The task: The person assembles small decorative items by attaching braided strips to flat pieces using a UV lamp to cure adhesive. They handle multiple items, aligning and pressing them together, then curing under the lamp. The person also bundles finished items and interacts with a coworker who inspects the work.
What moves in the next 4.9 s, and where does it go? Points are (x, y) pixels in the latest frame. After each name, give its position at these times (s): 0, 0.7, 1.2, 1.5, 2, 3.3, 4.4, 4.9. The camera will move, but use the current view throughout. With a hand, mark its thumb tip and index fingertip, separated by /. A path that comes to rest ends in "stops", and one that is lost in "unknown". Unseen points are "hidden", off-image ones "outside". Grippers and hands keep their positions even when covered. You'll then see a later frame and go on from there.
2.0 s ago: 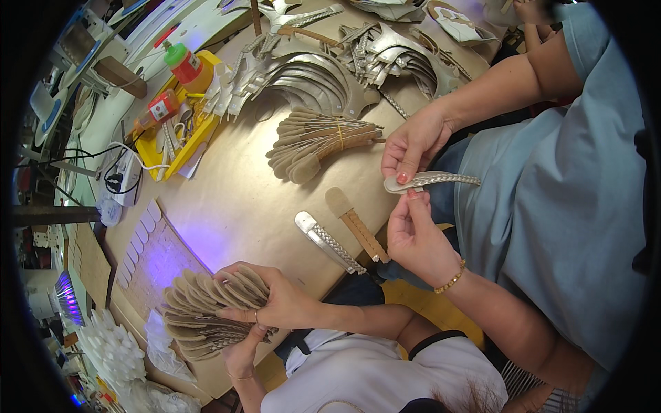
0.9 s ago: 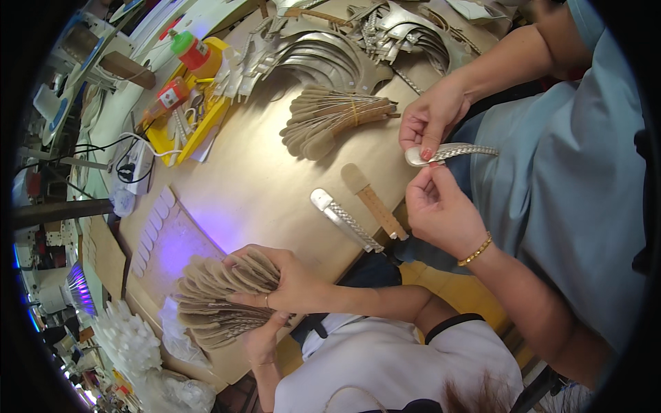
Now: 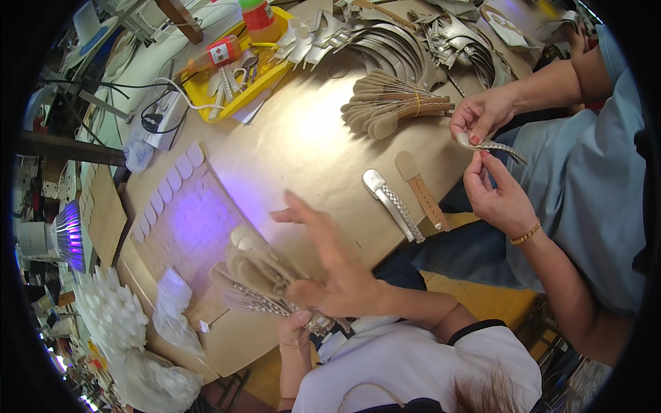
large bundle of tan-backed braided straps: (274, 287) (276, 283) (283, 284) (284, 284) (277, 286) (235, 260) (267, 233) (266, 155)
silver braided strap with tan back: (420, 190) (417, 187) (412, 168) (403, 179) (379, 169) (314, 177) (223, 241) (223, 241)
left hand: (305, 313)/(291, 276) (301, 317)/(295, 275) (303, 318)/(298, 275) (302, 317)/(305, 277) (299, 317)/(294, 275) (270, 282)/(265, 255) (301, 241)/(284, 220) (285, 166)/(281, 150)
right hand: (280, 297)/(290, 201) (413, 190)/(421, 163) (414, 187)/(418, 157) (406, 189)/(410, 155) (386, 180)/(376, 135) (317, 185)/(327, 152) (286, 237)/(285, 191) (275, 146)/(280, 133)

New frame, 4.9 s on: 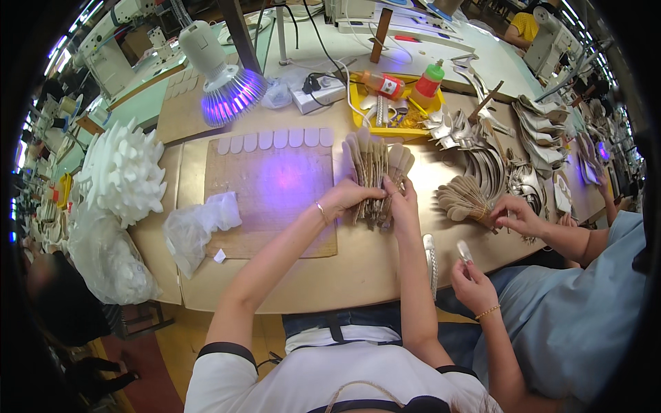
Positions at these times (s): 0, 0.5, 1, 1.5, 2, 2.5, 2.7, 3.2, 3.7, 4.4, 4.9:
large bundle of tan-backed braided straps: (376, 178) (378, 174) (387, 177) (390, 176) (385, 174) stops
small bunch of silver braided straps: hidden hidden (347, 155) (317, 169) (341, 235) (367, 243) (366, 240) (336, 244) stops
silver braided strap with tan back: hidden hidden hidden hidden hidden (398, 216) (407, 217) (364, 208) (339, 220) (342, 217) (346, 208)
left hand: (383, 194)/(382, 182) (376, 193)/(378, 179) (362, 182)/(352, 176) (346, 201)/(358, 192) (369, 271)/(379, 256) (386, 250)/(390, 243) (375, 233)/(383, 230) (301, 226)/(308, 210) (311, 198)/(319, 179) (322, 200)/(323, 180) (314, 190)/(319, 165)
right hand: (386, 177)/(390, 170) (376, 178)/(395, 165) (385, 178)/(419, 156) (387, 180)/(427, 162) (343, 239)/(350, 234) (402, 220)/(404, 220) (411, 212)/(405, 203) (370, 205)/(375, 176) (336, 224)/(342, 207) (341, 228)/(347, 211) (347, 208)/(349, 195)

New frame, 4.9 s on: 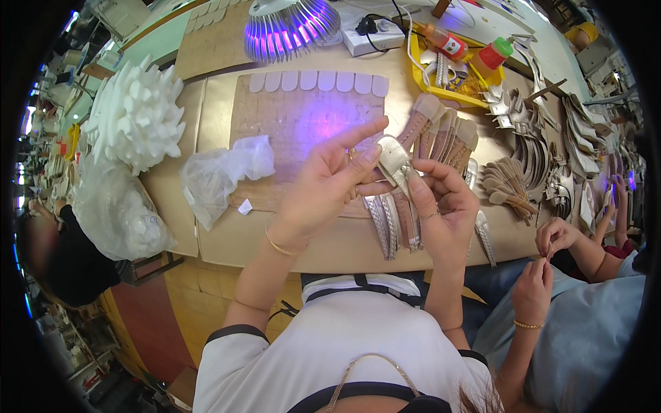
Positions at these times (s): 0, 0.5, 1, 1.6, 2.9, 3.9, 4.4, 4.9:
silver braided strap with tan back: (401, 173) (402, 177) (353, 208) (303, 236) (309, 247) stops
few stacked silver braided straps: hidden hidden (424, 198) (422, 199) (414, 204) (411, 225) (421, 233) (420, 242)
left hand: (381, 156)/(384, 123) (382, 166)/(379, 122) (337, 191)/(339, 164) (290, 209)/(282, 192) (397, 171)/(400, 147) (397, 204)/(389, 165) (412, 228)/(408, 213) (415, 240)/(407, 230)
right hand: (413, 181)/(414, 165) (397, 192)/(411, 168) (416, 193)/(425, 177) (419, 209)/(433, 198) (411, 221)/(426, 197) (411, 240)/(428, 222) (422, 256)/(442, 245) (421, 261)/(440, 251)

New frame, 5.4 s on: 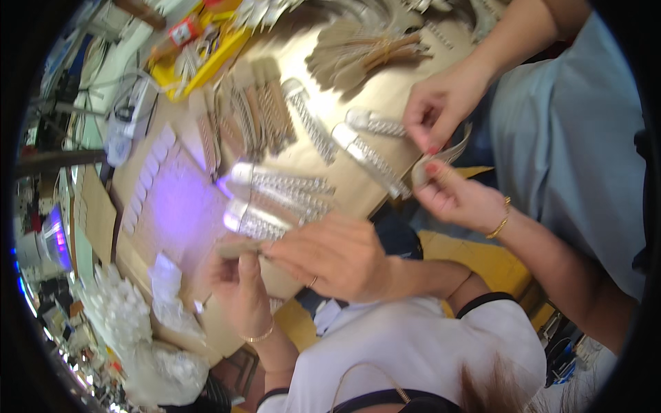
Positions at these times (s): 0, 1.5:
few stacked silver braided straps: (253, 248) (245, 268)
left hand: (244, 254)/(240, 236) (239, 275)/(236, 256)
right hand: (289, 264)/(273, 242) (261, 280)/(247, 264)

